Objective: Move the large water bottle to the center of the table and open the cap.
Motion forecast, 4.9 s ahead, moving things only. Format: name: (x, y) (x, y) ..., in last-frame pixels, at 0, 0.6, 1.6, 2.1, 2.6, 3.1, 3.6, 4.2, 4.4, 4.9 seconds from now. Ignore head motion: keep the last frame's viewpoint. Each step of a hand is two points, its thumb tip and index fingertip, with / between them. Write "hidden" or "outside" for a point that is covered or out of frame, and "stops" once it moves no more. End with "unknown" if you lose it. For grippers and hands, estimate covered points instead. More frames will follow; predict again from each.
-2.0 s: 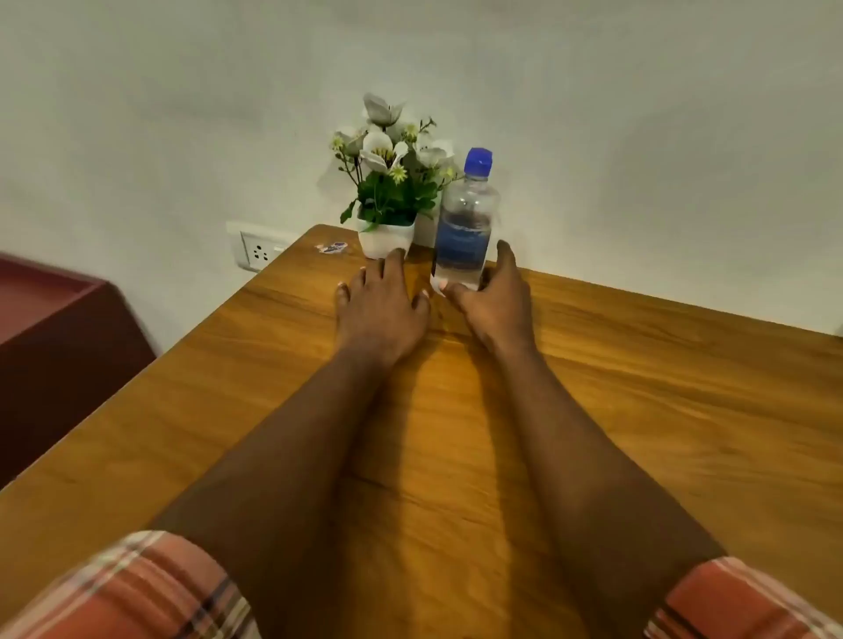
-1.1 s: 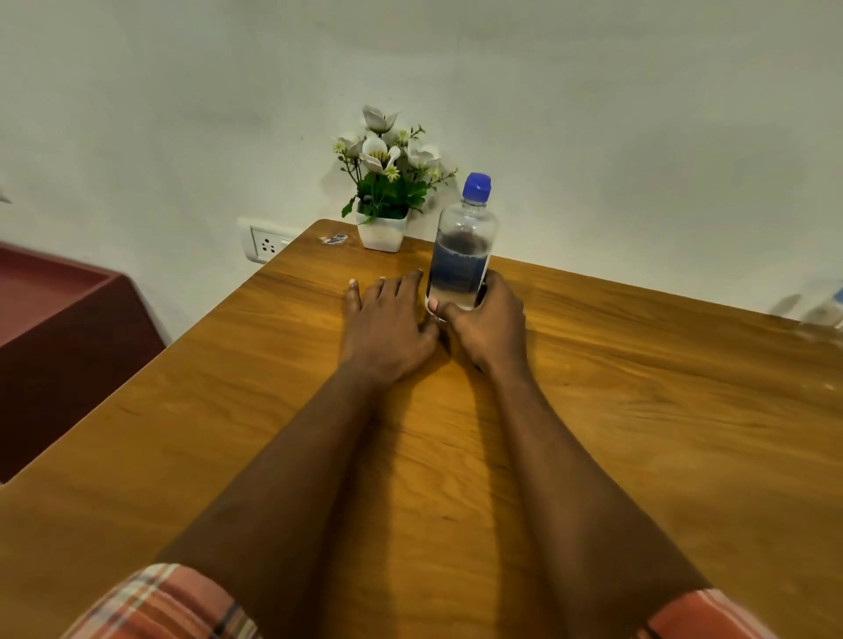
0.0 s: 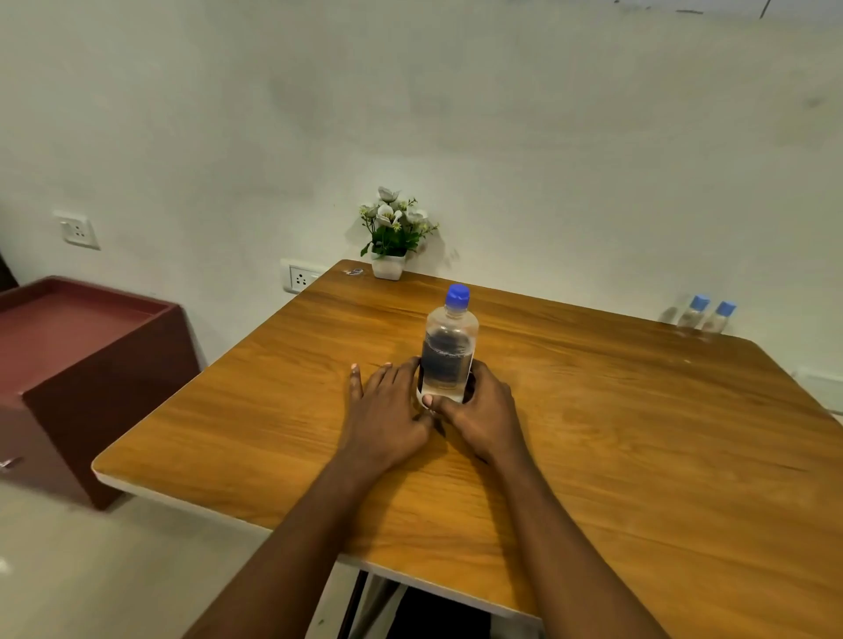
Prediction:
large clear water bottle: (448, 354) (443, 362) (444, 359) (445, 358) (444, 360) (439, 353) (429, 348) stops
dark blue bottle cap: (457, 295) (454, 301) (452, 302) (454, 301) (454, 304) (455, 290) (479, 344) (465, 388) stops
left hand: (436, 399)/(415, 346) (435, 404)/(412, 346) (456, 392)/(420, 345) (460, 395)/(419, 342) (459, 393)/(418, 342) (451, 386)/(414, 339) (436, 378)/(402, 336) (437, 385)/(397, 338) (438, 386)/(390, 331) (429, 418)/(412, 374)
right hand: (424, 397)/(450, 360) (431, 417)/(459, 350) (450, 301)/(442, 291) (430, 283)/(461, 288) (419, 296)/(443, 287) (456, 298)/(433, 287) (473, 354)/(480, 328) (459, 394)/(471, 372) (458, 397)/(477, 367) (489, 415)/(507, 384)

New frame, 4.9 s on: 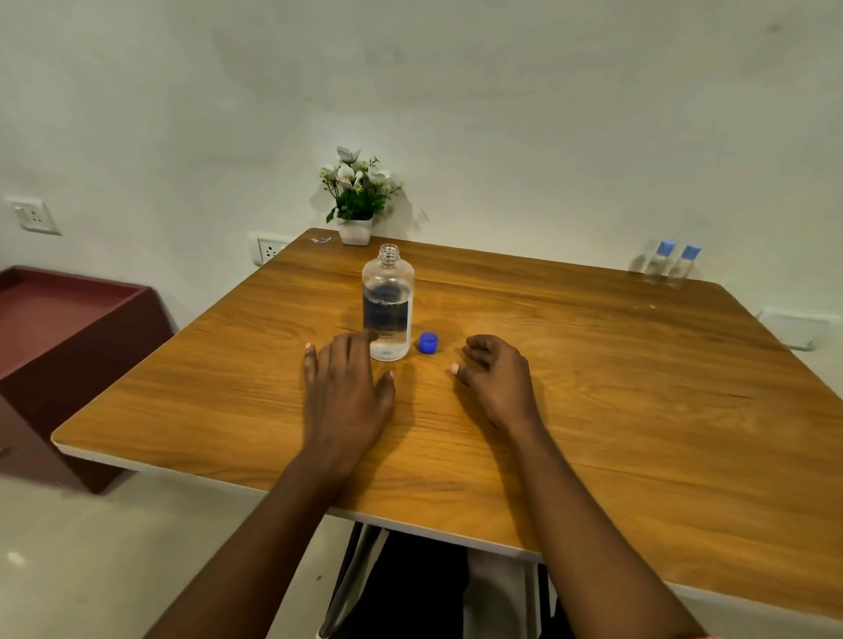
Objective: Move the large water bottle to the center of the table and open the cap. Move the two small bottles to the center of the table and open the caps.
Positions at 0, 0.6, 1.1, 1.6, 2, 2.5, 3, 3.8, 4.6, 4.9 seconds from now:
small clear bottle: (656, 267) (656, 267) (656, 267) (656, 267) (656, 267) (655, 262) (652, 261) (607, 328) (551, 332) (533, 331)
small light blue cap: (665, 248) (665, 248) (665, 248) (665, 248) (665, 248) (664, 245) (660, 244) (627, 304) (572, 310) (566, 322)
left hand: (390, 371)/(372, 330) (553, 383)/(554, 360) (612, 342)/(606, 322) (619, 295)/(608, 283) (619, 283)/(608, 272) (620, 282)/(608, 273) (618, 281)/(606, 272) (588, 346)/(581, 322) (541, 349)/(534, 333) (525, 344)/(519, 319)
right hand: (452, 366)/(470, 336) (594, 376)/(609, 352) (645, 335)/(659, 318) (647, 283)/(666, 275) (650, 270)/(664, 269) (648, 267)/(662, 269) (647, 264)/(658, 269) (595, 332)/(607, 331) (537, 347)/(543, 348) (575, 318)/(563, 338)

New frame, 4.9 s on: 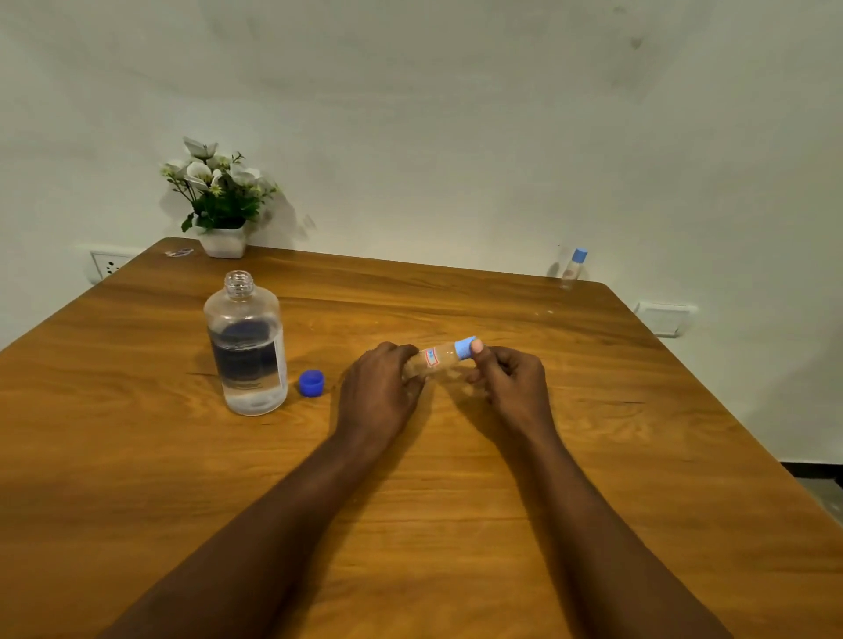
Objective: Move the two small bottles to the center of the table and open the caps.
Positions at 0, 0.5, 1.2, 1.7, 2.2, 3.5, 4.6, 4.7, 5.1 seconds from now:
small clear bottle: (431, 358) (434, 362) (439, 363) (436, 363) (438, 366) (429, 355) (407, 341) stops
small light blue cap: (465, 348) (470, 357) (477, 363) (473, 365) (475, 369) (464, 354) (453, 352) stops
left hand: (424, 372)/(417, 344) (424, 377)/(420, 347) (426, 375)/(422, 347) (421, 372)/(419, 343) (420, 375)/(419, 342) (427, 377)/(416, 353) (412, 358)/(400, 339) (411, 359)/(400, 339) (408, 365)/(383, 324)
right hand: (474, 341)/(464, 363) (474, 339)/(469, 359) (484, 340)/(481, 354) (484, 343)/(480, 360) (474, 370)/(475, 352) (457, 368)/(463, 343) (448, 359)/(457, 340) (448, 361)/(457, 342) (448, 365)/(467, 333)

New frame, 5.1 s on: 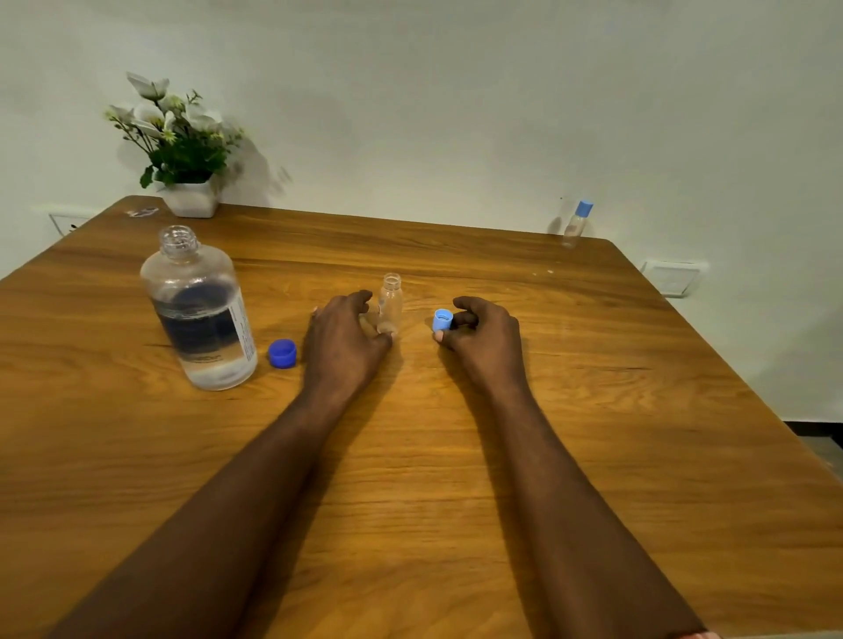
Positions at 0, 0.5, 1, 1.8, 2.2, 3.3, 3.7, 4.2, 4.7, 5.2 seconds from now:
small clear bottle: (574, 231) (574, 231) (574, 231) (574, 231) (575, 230) (522, 340) (443, 363) (452, 357) (448, 361) (449, 365)
small light blue cap: (584, 208) (584, 208) (584, 208) (584, 208) (585, 210) (551, 315) (488, 355) (496, 351) (492, 360) (495, 366)
left hand: (391, 331)/(364, 286) (441, 383)/(451, 350) (577, 371)/(578, 340) (554, 254)/(548, 244) (553, 246)/(547, 234) (507, 361)/(513, 362) (432, 377)/(429, 340) (437, 367)/(439, 336) (432, 369)/(435, 335) (433, 372)/(435, 338)
right hand: (436, 331)/(458, 295) (470, 334)/(481, 315) (596, 337)/(604, 323) (576, 244)/(594, 232) (566, 236)/(581, 227) (504, 358)/(514, 359) (506, 339)/(494, 346) (489, 361)/(500, 331) (490, 366)/(495, 335) (492, 368)/(491, 345)

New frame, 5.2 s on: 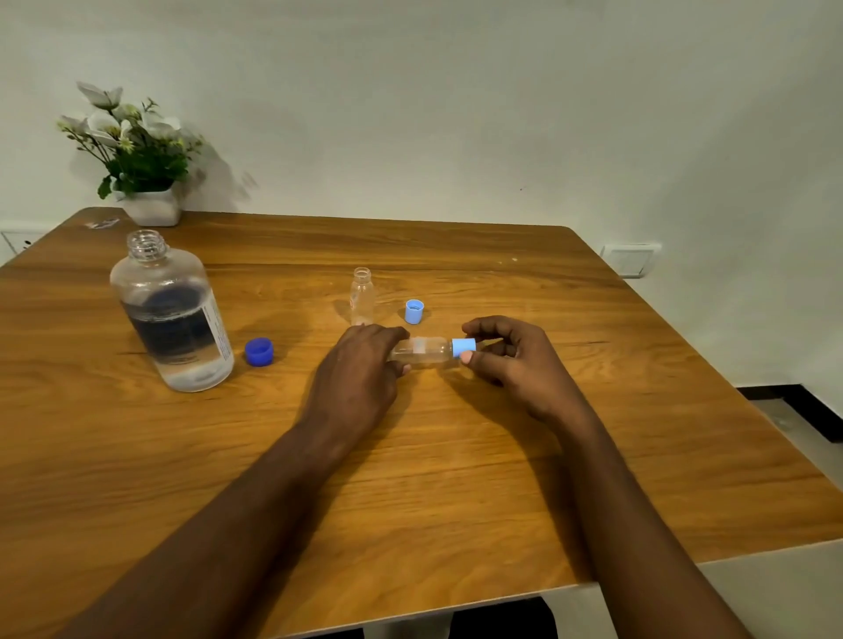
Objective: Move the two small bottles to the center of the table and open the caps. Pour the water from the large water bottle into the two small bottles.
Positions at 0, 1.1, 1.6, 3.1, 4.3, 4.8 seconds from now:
large clear water bottle: (173, 315) (173, 315) (173, 315) (173, 315) (169, 312) (195, 302)
small clear bottle: (421, 350) (428, 344) (432, 349) (423, 348) (322, 363) (321, 344)
small light blue cap: (464, 348) (469, 334) (493, 334) stops
left hand: (407, 359)/(407, 327) (424, 362)/(417, 328) (442, 368)/(427, 348) (359, 398)/(351, 362) (234, 364)/(156, 305) (235, 355)/(177, 294)
right hand: (462, 351)/(460, 330) (463, 353)/(465, 321) (483, 343)/(495, 321) (404, 373)/(419, 355) (320, 381)/(328, 341) (317, 375)/(331, 337)

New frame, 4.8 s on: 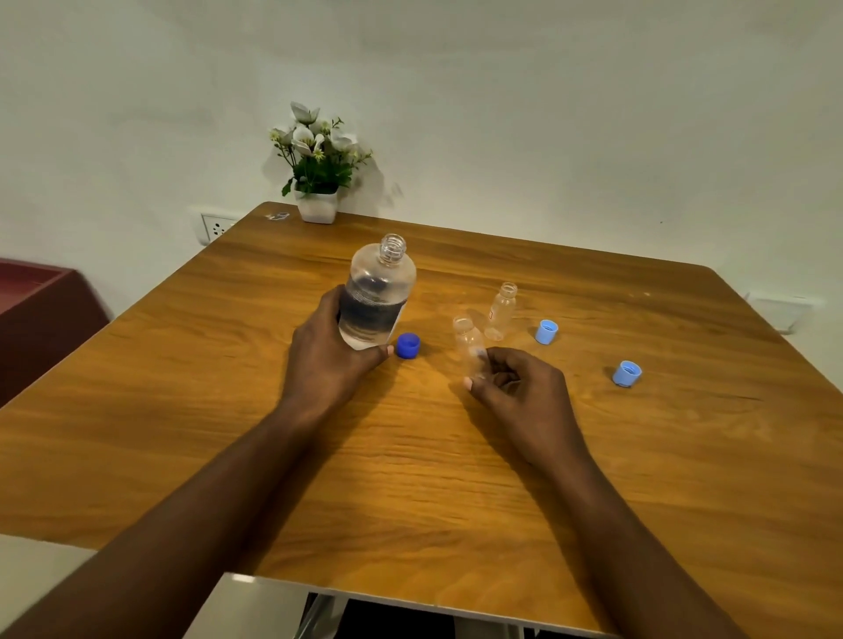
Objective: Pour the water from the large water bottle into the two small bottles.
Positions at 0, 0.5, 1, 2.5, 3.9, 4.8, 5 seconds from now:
large clear water bottle: (377, 295) (400, 292) (407, 304) (396, 301) stops
left hand: (395, 346)/(357, 286) (408, 330)/(384, 273) (394, 335)/(379, 277) (360, 327)/(366, 265) (339, 312)/(357, 254) (343, 305)/(358, 251) (341, 304)/(355, 249)
right hand: (466, 377)/(478, 344) (478, 366)/(484, 338) (477, 366)/(478, 339) (472, 371)/(472, 343) (467, 378)/(465, 350) stops

